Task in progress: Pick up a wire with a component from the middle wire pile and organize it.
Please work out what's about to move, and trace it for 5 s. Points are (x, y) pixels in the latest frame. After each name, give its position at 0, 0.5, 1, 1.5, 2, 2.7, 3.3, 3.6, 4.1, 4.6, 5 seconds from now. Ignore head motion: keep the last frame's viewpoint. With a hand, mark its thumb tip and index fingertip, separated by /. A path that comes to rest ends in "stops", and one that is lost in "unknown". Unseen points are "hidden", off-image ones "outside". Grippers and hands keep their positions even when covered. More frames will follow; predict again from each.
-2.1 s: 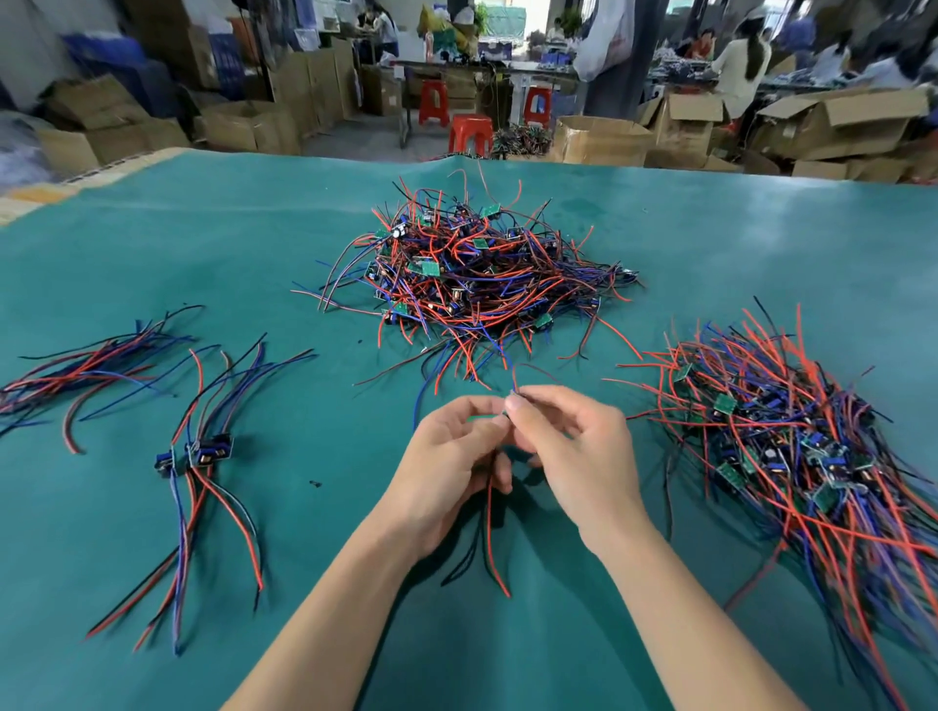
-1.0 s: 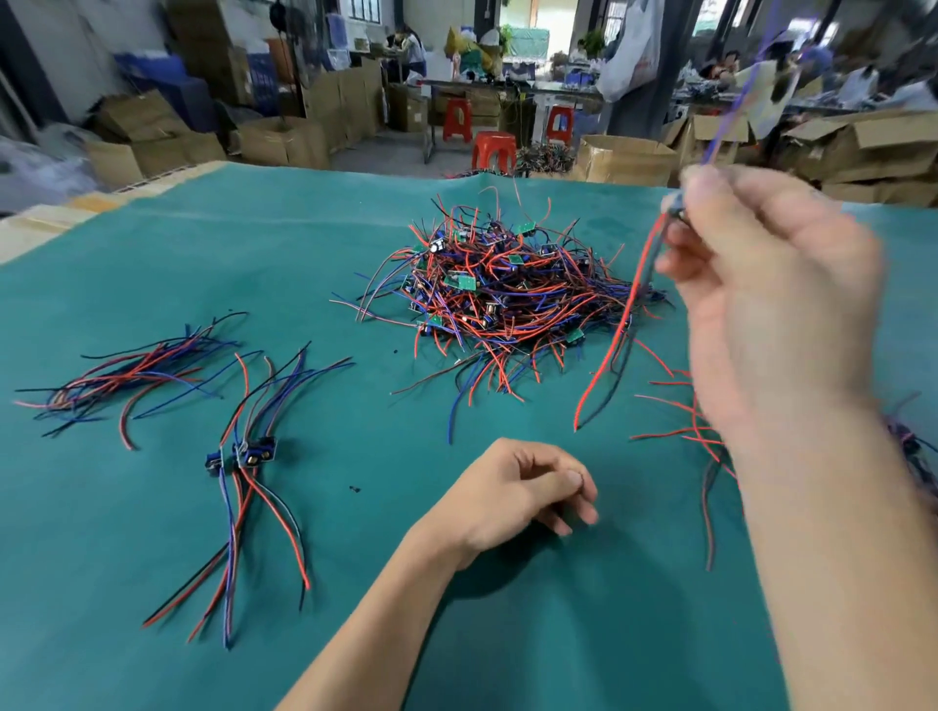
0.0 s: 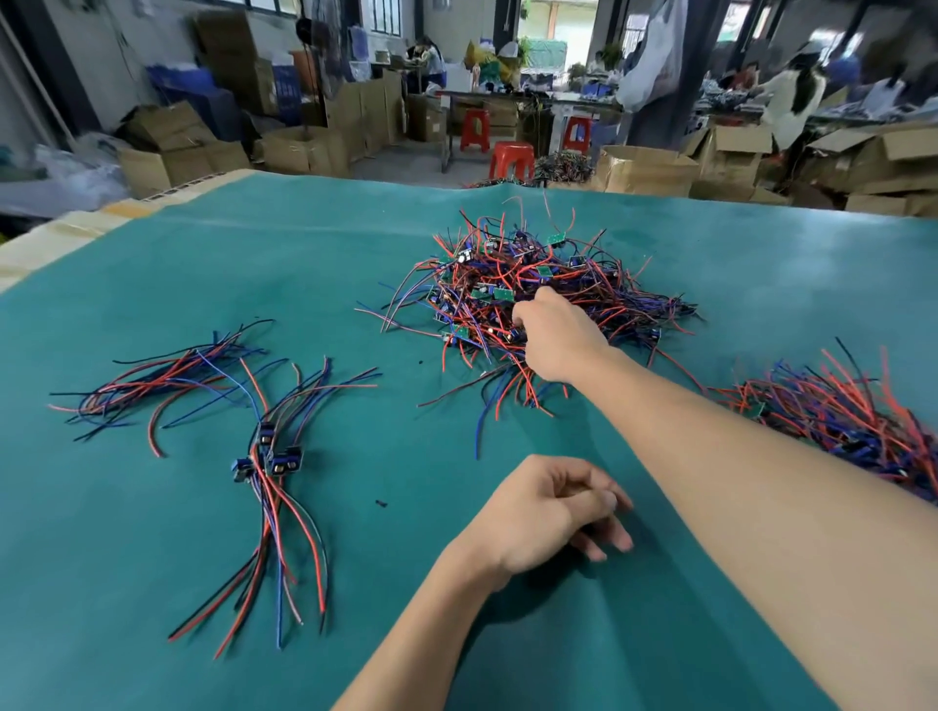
small circuit board with colored wires: (517, 315) (596, 291) (593, 459) (600, 456) (615, 462) (591, 441) outside hidden hidden hidden hidden
small circuit board with colored wires: hidden hidden hidden hidden hidden hidden hidden hidden (506, 330) (557, 322) (566, 449)
left hand: (605, 497)/(626, 508) (607, 496)/(622, 510) (587, 442)/(613, 429) (584, 460)/(603, 461) (607, 469)/(591, 494) (590, 452)/(593, 466) (586, 475)/(595, 473) (579, 471)/(589, 473) (577, 472)/(590, 474) (577, 473)/(590, 474) (560, 425)/(564, 453)
right hand: (547, 336)/(528, 327) (603, 296)/(597, 281) (593, 482)/(593, 445) (594, 478)/(599, 449) (610, 441)/(614, 450) (683, 423)/(680, 429) outside (686, 358)/(678, 370) (507, 344)/(500, 327) (562, 334)/(558, 322) (582, 465)/(569, 448)

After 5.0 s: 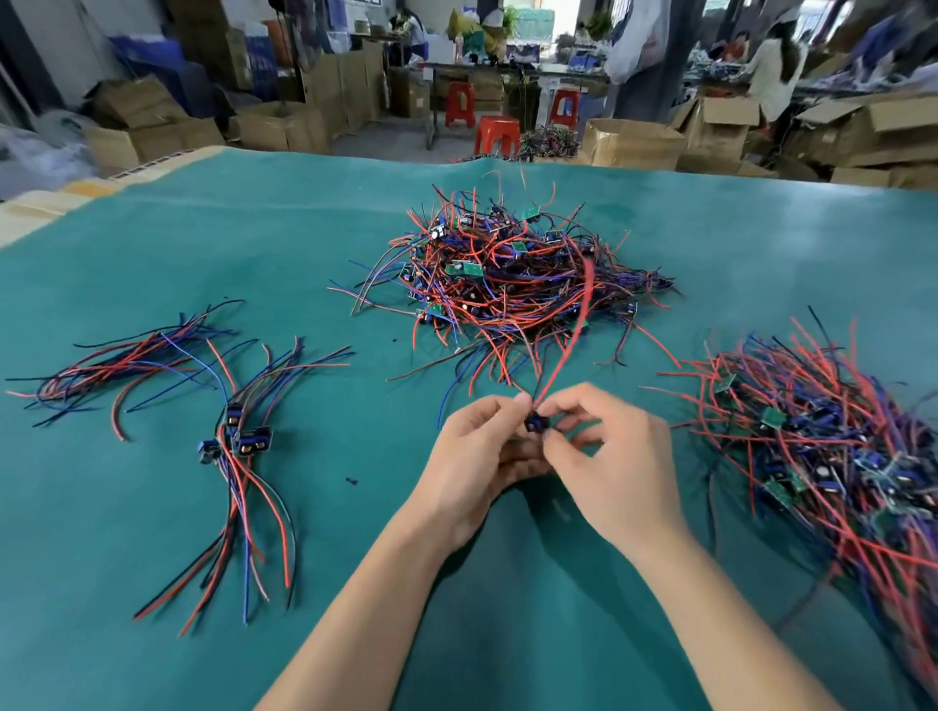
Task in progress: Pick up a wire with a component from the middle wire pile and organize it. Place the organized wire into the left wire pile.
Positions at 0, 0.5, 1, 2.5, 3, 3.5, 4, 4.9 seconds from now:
small circuit board with colored wires: (535, 422) (545, 431) (526, 414) (588, 431) (559, 415) (680, 357) (737, 260) hidden
left hand: (529, 399)/(533, 425) (540, 424)/(547, 423) (515, 411)/(535, 412) (561, 448)/(578, 471) (543, 447)/(564, 465) (576, 471)/(590, 494) (563, 461)/(582, 475) (563, 461)/(580, 470)
right hand: (552, 438)/(538, 420) (539, 426)/(543, 410) (534, 458)/(527, 436) (740, 365)/(732, 374) (550, 424)/(554, 437) (663, 363)/(657, 371) (717, 265)/(725, 261) (482, 281)/(477, 265)

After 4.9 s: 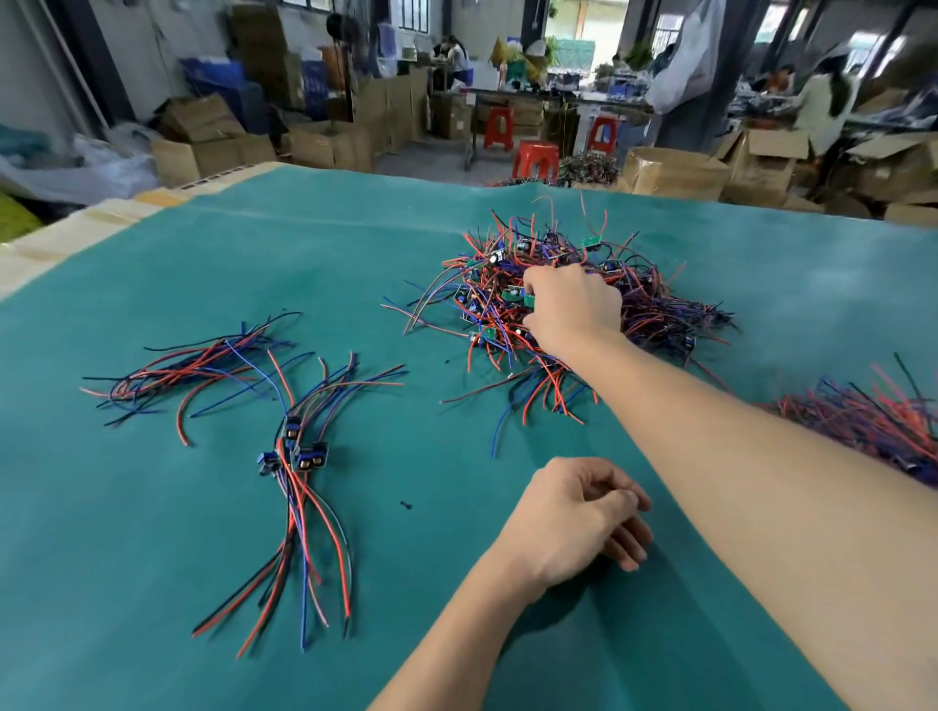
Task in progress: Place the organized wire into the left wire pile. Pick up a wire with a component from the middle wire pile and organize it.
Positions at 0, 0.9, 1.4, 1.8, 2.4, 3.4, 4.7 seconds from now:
small circuit board with colored wires: (525, 298) (601, 453) (598, 466) (618, 474) (596, 470) (634, 482) (677, 426)
left hand: (625, 502)/(644, 514) (590, 452)/(619, 462) (611, 457)/(613, 464) (643, 496)/(636, 468) (618, 460)/(626, 461) (661, 515)/(652, 503) (635, 500)/(656, 532)
right hand: (538, 307)/(533, 291) (597, 475)/(595, 435) (618, 477)/(619, 438) (632, 449)/(635, 442) (612, 490)/(616, 452) (675, 441)/(687, 426) (664, 431)/(670, 428)

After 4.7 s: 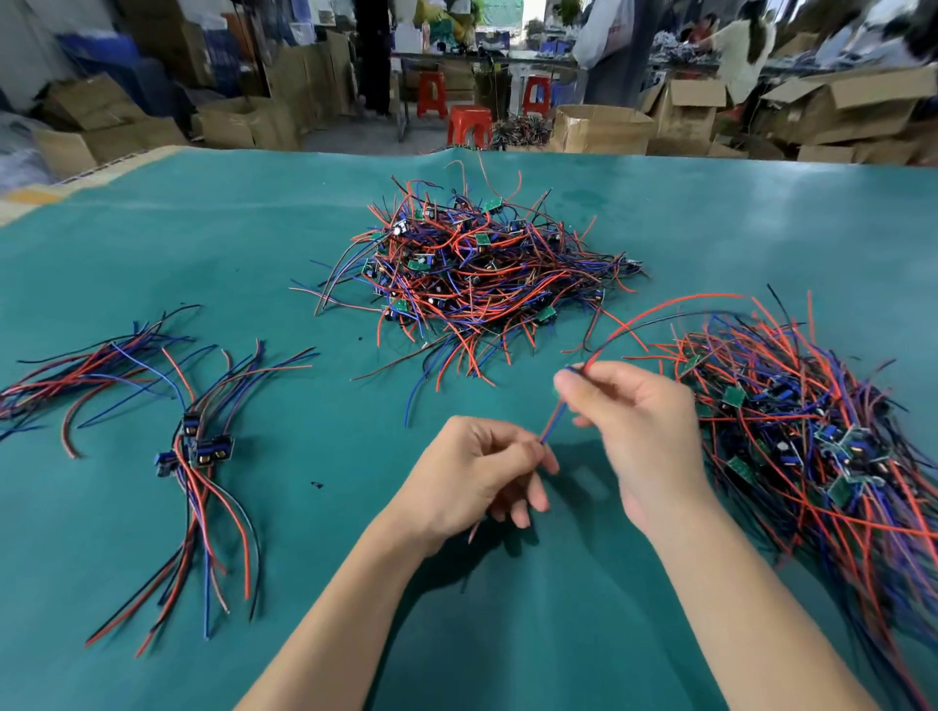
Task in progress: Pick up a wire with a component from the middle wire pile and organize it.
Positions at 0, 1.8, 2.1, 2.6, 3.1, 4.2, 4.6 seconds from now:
small circuit board with colored wires: (576, 372) (239, 453) stops
small circuit board with colored wires: hidden (429, 272) (568, 287) (530, 399) (530, 422) (546, 425) (536, 400)
left hand: (536, 446)/(552, 473) (523, 454)/(542, 461) (519, 447)/(536, 432) (527, 407)/(528, 424) (541, 435)/(546, 443) (535, 442)/(549, 461) (524, 424)/(543, 451)
right hand: (557, 377)/(559, 374) (426, 267)/(422, 266) (570, 271)/(563, 274) (531, 395)/(523, 393) (522, 403)/(526, 400) (739, 346)/(716, 356) (522, 404)/(522, 421)

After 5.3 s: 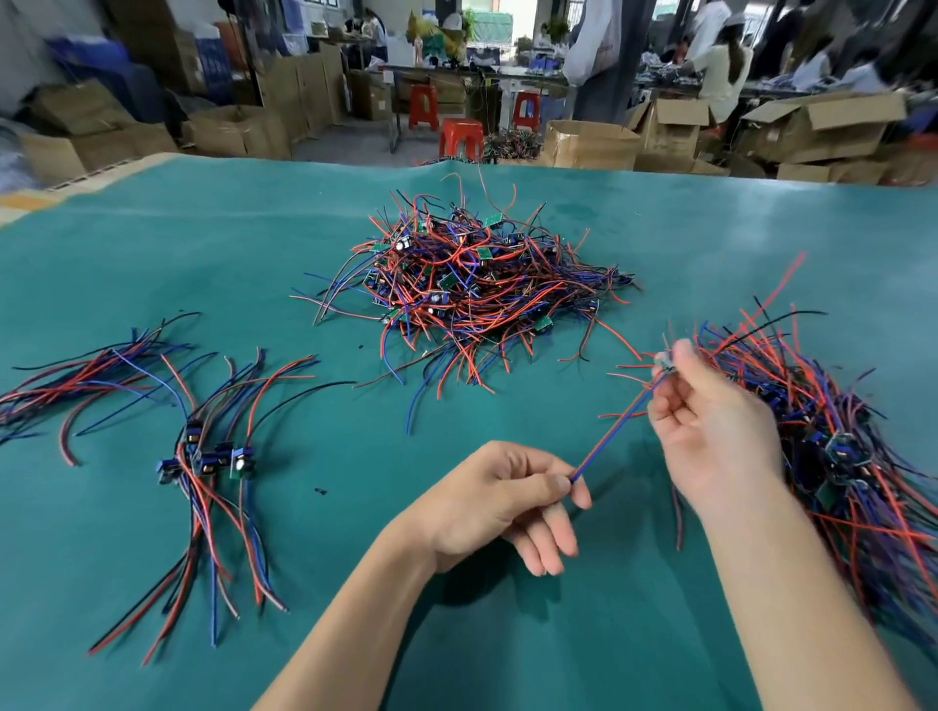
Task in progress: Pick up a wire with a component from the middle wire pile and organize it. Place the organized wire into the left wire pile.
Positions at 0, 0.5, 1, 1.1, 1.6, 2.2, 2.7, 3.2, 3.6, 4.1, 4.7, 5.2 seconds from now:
small circuit board with colored wires: (664, 362) (329, 336) (226, 454) stops
small circuit board with colored wires: hidden hidden hidden (432, 304) (576, 293) (553, 432) (577, 461) (570, 456) (532, 421) (647, 370) (335, 267) (250, 433)
left hand: (563, 485)/(582, 509) (543, 482)/(571, 477) (532, 477)/(556, 460) (543, 475)/(565, 462) (544, 452)/(563, 450) (552, 439)/(559, 463) (564, 470)/(567, 503) (563, 469)/(563, 501) (536, 443)/(553, 467) (550, 461)/(568, 487) (526, 484)/(547, 478) (541, 476)/(561, 483)
right hand: (680, 347)/(681, 355) (313, 314)/(323, 343) (429, 304)/(430, 281) (449, 309)/(441, 291) (575, 286)/(544, 277) (540, 415)/(546, 409) (604, 382)/(618, 385) (738, 369)/(730, 383) (519, 436)/(518, 426) (636, 370)/(646, 369) (306, 265)/(323, 302) (426, 315)/(418, 287)

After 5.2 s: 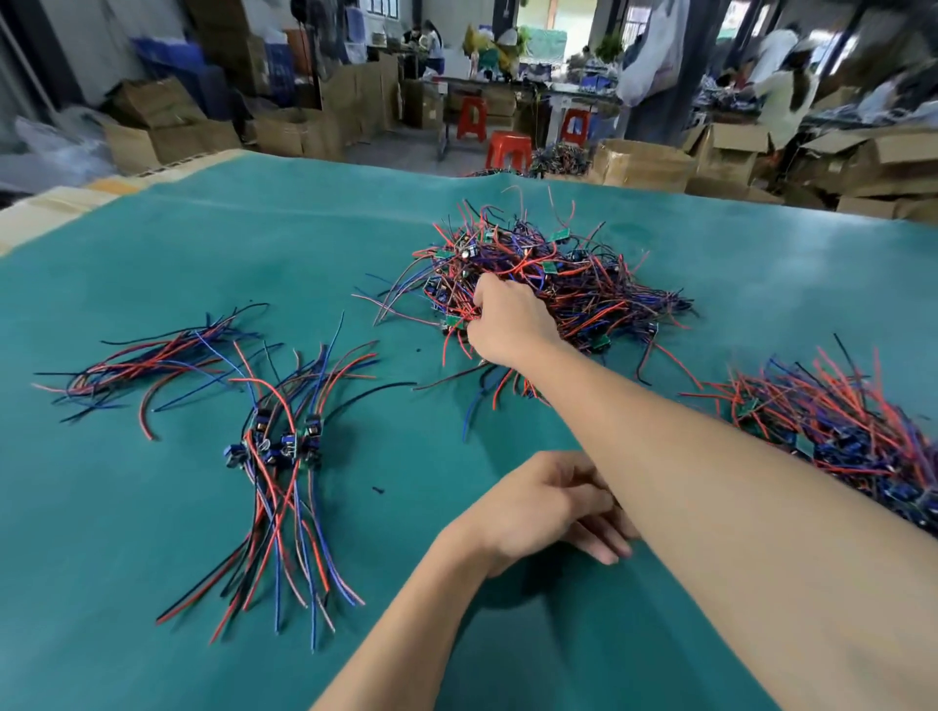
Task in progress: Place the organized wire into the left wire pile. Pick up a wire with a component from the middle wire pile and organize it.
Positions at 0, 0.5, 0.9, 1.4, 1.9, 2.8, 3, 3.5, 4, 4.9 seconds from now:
small circuit board with colored wires: hidden (479, 320) (565, 344) (592, 444) (564, 476) (558, 463) (601, 438) (603, 442) (617, 442) (582, 439)
left hand: (599, 500)/(618, 510) (598, 504)/(617, 510) (588, 486)/(610, 485) (571, 437)/(578, 436) (587, 456)/(597, 463) (575, 422)/(601, 434) (590, 444)/(605, 439) (603, 463)/(617, 453) (620, 468)/(615, 491) (583, 453)/(603, 448)
right hand: (485, 325)/(479, 296) (493, 328)/(480, 327) (564, 322)/(555, 331) (625, 497)/(610, 511) (599, 545)/(616, 580) (553, 473)/(550, 450) (600, 445)/(607, 435) (603, 453)/(599, 438) (607, 443)/(607, 453) (570, 457)/(583, 425)

